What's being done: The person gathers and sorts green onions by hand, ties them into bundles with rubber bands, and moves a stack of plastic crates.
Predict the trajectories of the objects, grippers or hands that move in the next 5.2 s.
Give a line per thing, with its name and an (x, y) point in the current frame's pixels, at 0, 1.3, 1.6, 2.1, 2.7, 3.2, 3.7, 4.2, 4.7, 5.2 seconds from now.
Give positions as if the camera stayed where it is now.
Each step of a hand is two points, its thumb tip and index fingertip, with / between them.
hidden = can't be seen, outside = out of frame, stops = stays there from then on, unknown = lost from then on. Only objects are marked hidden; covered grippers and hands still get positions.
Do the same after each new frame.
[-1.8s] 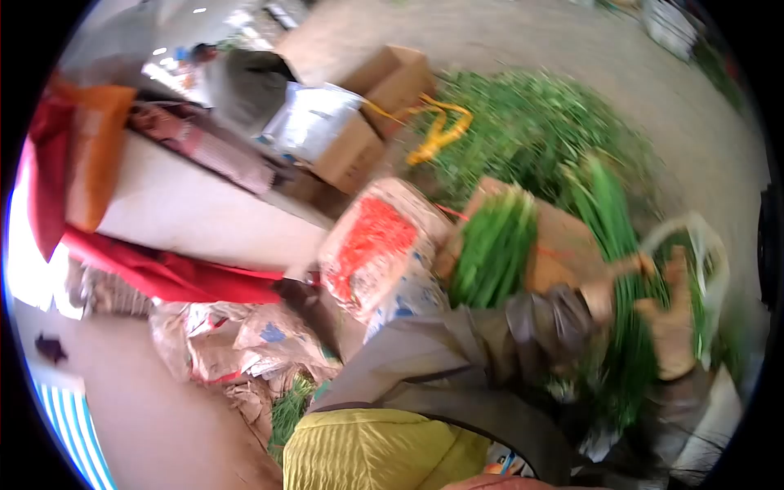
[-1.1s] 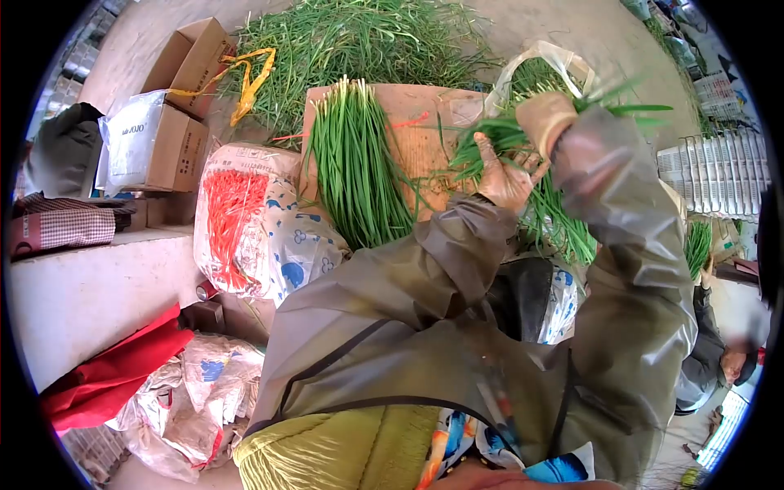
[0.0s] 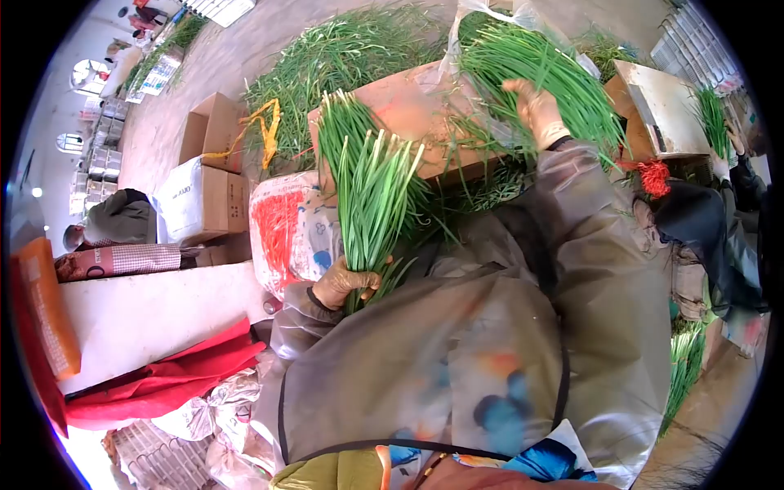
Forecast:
bunch of green onions: (371, 208) (399, 231) (408, 238) (394, 219) (344, 231) (358, 236) (362, 238) (376, 244) (385, 252) (379, 213)
left hand: (379, 280)/(387, 261) (394, 296)/(396, 278) (387, 287)/(396, 281) (396, 281)/(398, 264) (353, 296)/(365, 284) (360, 292)/(372, 255) (344, 304)/(370, 280) (356, 305)/(380, 289) (355, 307)/(379, 297) (382, 265)/(390, 262)
right hand: (515, 83)/(507, 88) (508, 153)/(523, 144) (455, 191)/(446, 184) (463, 173)/(458, 163) (497, 145)/(496, 133) (461, 146)/(461, 143) (409, 183)/(393, 180) (415, 189)/(402, 185) (414, 167)/(411, 164) (450, 234)/(414, 200)

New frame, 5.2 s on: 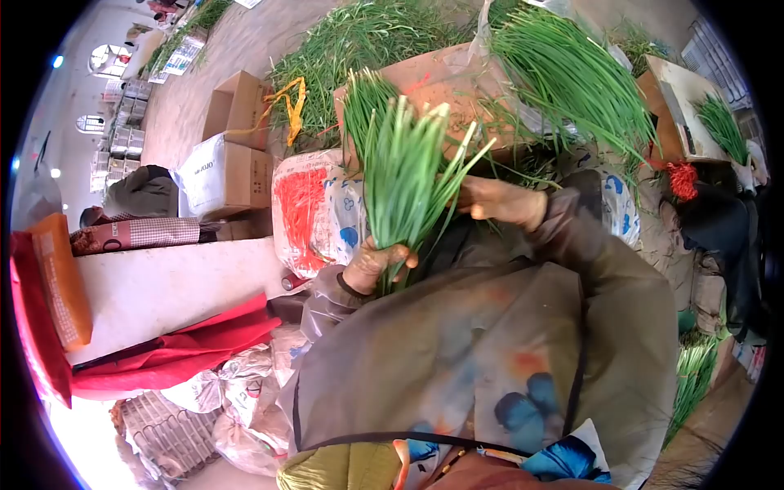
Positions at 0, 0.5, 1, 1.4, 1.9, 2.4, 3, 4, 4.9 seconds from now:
bunch of green onions: (402, 190) (449, 202) (481, 95) (451, 194) (434, 165) (396, 125) hidden hidden hidden
stack of aligned green onions: (366, 108) (366, 108) (366, 108) (366, 108) (366, 108) (374, 128) (389, 114) (381, 125) (381, 125)
left hand: (403, 245)/(411, 242) (442, 276)/(448, 249) (327, 153)/(302, 102) (462, 147)/(481, 141) (422, 110)/(423, 96) (343, 112)/(339, 117) (388, 106)/(352, 107) (393, 116)/(349, 109) (421, 75)/(402, 59)
right hand: (475, 216)/(439, 179) (464, 147)/(438, 137) (455, 45)/(437, 35) (418, 95)/(416, 79) (426, 96)/(416, 83) (375, 109)/(384, 96) (401, 131)/(402, 120) (513, 46)/(525, 29) (523, 27)/(529, 17)

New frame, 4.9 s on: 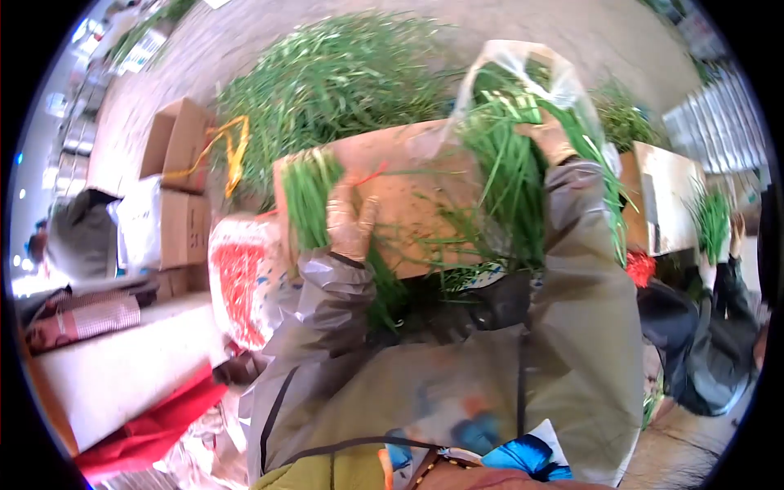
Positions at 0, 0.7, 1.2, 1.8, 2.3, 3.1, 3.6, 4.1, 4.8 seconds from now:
bunch of green onions: (512, 171) (556, 177) (632, 206) (460, 181) (474, 188) (442, 132) (406, 171) (469, 246) (427, 183)
left hand: (377, 199)/(355, 173) (531, 186)/(536, 160) (542, 221)/(525, 156) (476, 234)/(478, 220) (476, 243)/(484, 240) (460, 177)/(470, 177) (458, 201)/(466, 208) (461, 226)/(467, 231) (440, 220)/(446, 220)
right hand: (517, 127)/(526, 109) (563, 129)/(566, 115) (667, 147)/(657, 129) (456, 171)/(457, 154) (480, 184)/(479, 179) (442, 121)/(443, 119) (433, 232)/(446, 209) (448, 233)/(451, 240) (428, 79)/(408, 99)

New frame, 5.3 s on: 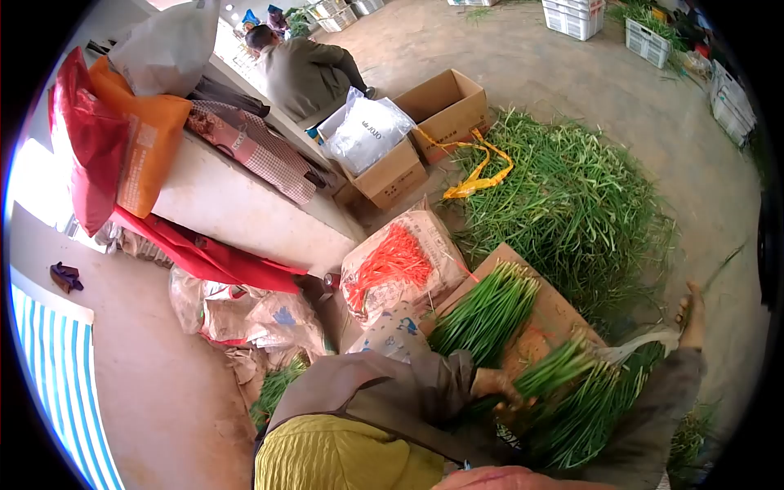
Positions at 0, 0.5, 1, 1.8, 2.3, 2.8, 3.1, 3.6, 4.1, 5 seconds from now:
bunch of green onions: (539, 380) (516, 411) (413, 442) (417, 460) (416, 456) (406, 453) (399, 446) (398, 438) (409, 438) (408, 465)
left hand: (519, 407)/(530, 406) (487, 425)/(498, 422) (403, 451)/(415, 447) (406, 465)/(420, 461) (408, 460)/(421, 456) (400, 456)/(417, 453) (385, 448)/(401, 448) (383, 440)/(396, 442) (400, 445)/(414, 441) (399, 457)/(417, 457)
right hand: (700, 305)/(689, 288) (545, 397)/(545, 387) (502, 473)/(516, 468) outside/(504, 470) (472, 464)/(479, 462) (445, 457)/(457, 450) (514, 467)/(518, 460) (503, 482)/(508, 476) (450, 479)/(463, 462) (422, 455)/(435, 444)

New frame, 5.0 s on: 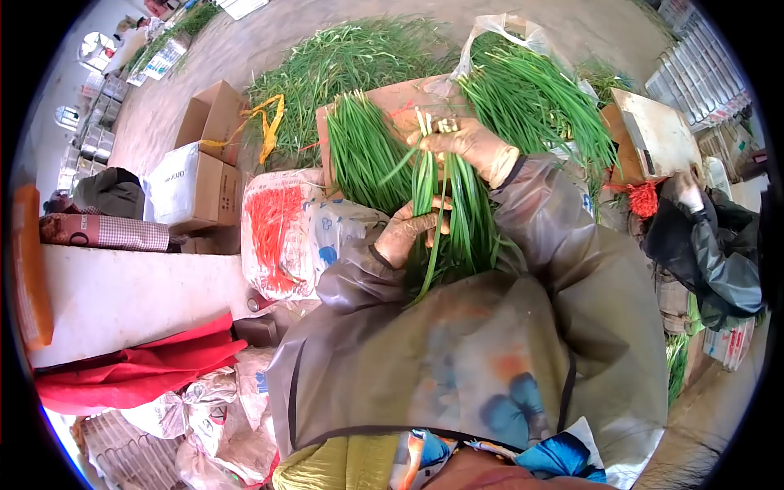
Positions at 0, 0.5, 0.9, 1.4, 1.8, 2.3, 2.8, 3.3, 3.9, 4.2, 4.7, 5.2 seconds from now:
bunch of green onions: (451, 202) (493, 186) (552, 114) (442, 202) (425, 206) (322, 144) (336, 129) (337, 160) (338, 164) (350, 157) (362, 165) (379, 189)
left hand: (438, 216)/(448, 204) (407, 128)/(422, 118) (420, 193)/(418, 183) (462, 162)/(477, 160) (437, 143)/(446, 140) (207, 141)/(211, 131) (215, 144)/(220, 138) (249, 155)/(253, 148) (228, 169)/(228, 163) (251, 151)/(251, 141) (284, 136)/(293, 129) (293, 138)/(298, 135)
right hand: (425, 143)/(417, 132) (465, 138)/(464, 130) (553, 45)/(546, 43) (414, 124)/(413, 101) (433, 68)/(416, 67) (536, 97)/(530, 92) (417, 150)/(416, 136) (424, 117)/(431, 106) (537, 100)/(536, 89) (410, 133)/(405, 123) (420, 97)/(424, 90) (519, 64)/(518, 54)

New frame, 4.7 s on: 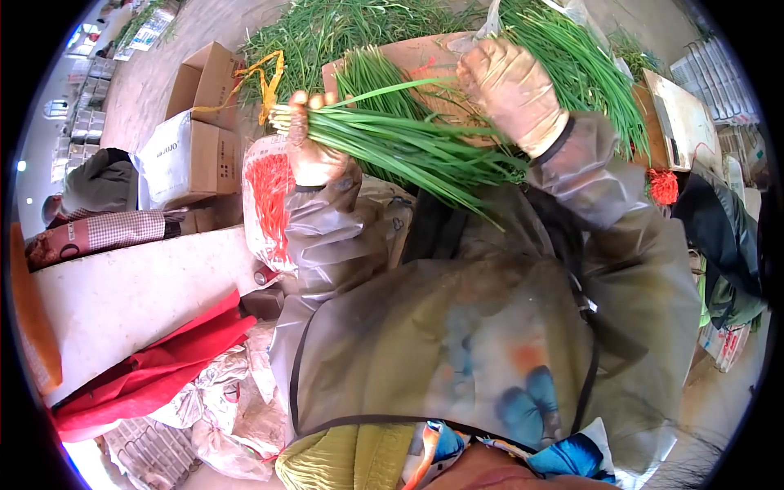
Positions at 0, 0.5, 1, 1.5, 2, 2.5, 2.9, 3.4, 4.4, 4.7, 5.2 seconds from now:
bunch of green onions: (392, 145) (408, 168) (393, 129) (415, 161) (389, 113) hidden hidden hidden hidden hidden hidden
stack of aligned green onions: (374, 88) (374, 88) (374, 88) (374, 88) (367, 90) (361, 89) (361, 88) (383, 85) (354, 97) (360, 87) (362, 92)
left hand: (292, 110)/(302, 100) (301, 109)/(308, 104) (265, 116)/(274, 108) (382, 139)/(392, 125) (377, 105)/(346, 88) (408, 118)/(352, 103) (406, 117)/(352, 104) (402, 120)/(351, 107) (323, 106)/(316, 100) (322, 106)/(319, 112) (339, 75)/(343, 75)
right hand: (469, 66)/(475, 59) (581, 43)/(580, 32) (570, 138)/(571, 130) (428, 187)/(426, 141) (391, 87)/(404, 70) (390, 63)/(398, 55) (351, 65)/(361, 64) (427, 34)/(427, 33) (367, 105)/(387, 69) stops

